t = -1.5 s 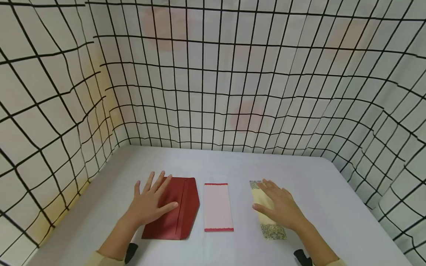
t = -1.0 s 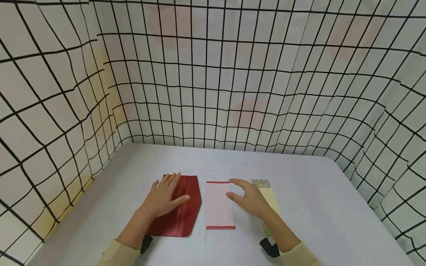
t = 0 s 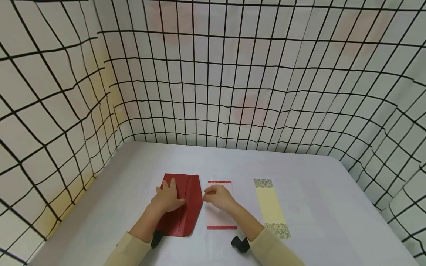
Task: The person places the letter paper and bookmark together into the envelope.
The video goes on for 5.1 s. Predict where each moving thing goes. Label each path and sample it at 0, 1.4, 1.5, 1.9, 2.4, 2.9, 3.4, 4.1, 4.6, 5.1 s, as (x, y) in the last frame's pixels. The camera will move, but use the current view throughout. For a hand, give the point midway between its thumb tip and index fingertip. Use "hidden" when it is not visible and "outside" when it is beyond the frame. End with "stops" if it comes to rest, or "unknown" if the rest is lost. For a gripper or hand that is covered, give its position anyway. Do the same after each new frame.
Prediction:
white letter paper with red edges: (220, 206) (220, 206) (220, 206) (220, 206) (220, 206) (220, 206) (220, 206) (218, 205) (224, 199) (221, 184)
right hand: (206, 195) (206, 199) (206, 199) (207, 199) (207, 193) (236, 190) (236, 201) (234, 202) (237, 191) (235, 179)

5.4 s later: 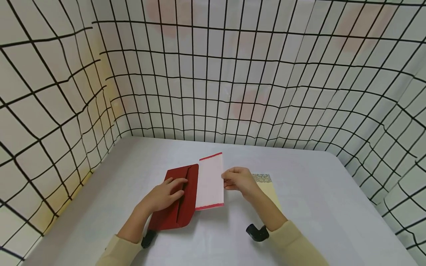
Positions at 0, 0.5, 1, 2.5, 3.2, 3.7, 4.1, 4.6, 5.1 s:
white letter paper with red edges: (210, 182) (199, 187) (191, 191) (186, 193) (183, 195) hidden hidden hidden hidden
right hand: (225, 176) (213, 180) (204, 183) (193, 190) (188, 193) (193, 190) (207, 184) (238, 181) (260, 186)

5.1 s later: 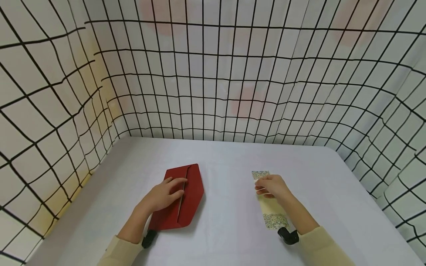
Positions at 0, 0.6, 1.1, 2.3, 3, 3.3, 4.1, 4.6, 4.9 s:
cream bookmark with patterned ends: (269, 199) (269, 199) (269, 199) (266, 194) (241, 183) (230, 181) (199, 189) (196, 191) (195, 193)
right hand: (259, 183) (277, 187) (276, 194) (273, 184) (252, 174) (242, 174) (210, 179) (208, 182) (206, 183)

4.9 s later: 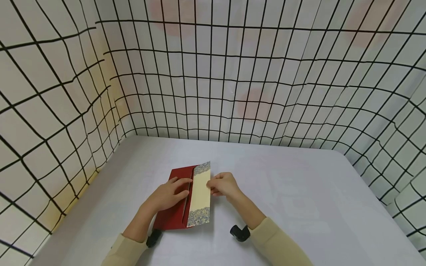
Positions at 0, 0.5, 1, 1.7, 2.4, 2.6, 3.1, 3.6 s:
cream bookmark with patterned ends: (200, 194) (199, 193) (195, 194) (192, 196) (189, 195) (188, 196) hidden hidden
right hand: (211, 184) (211, 184) (206, 186) (200, 189) (194, 189) (193, 190) (192, 190) (204, 183)

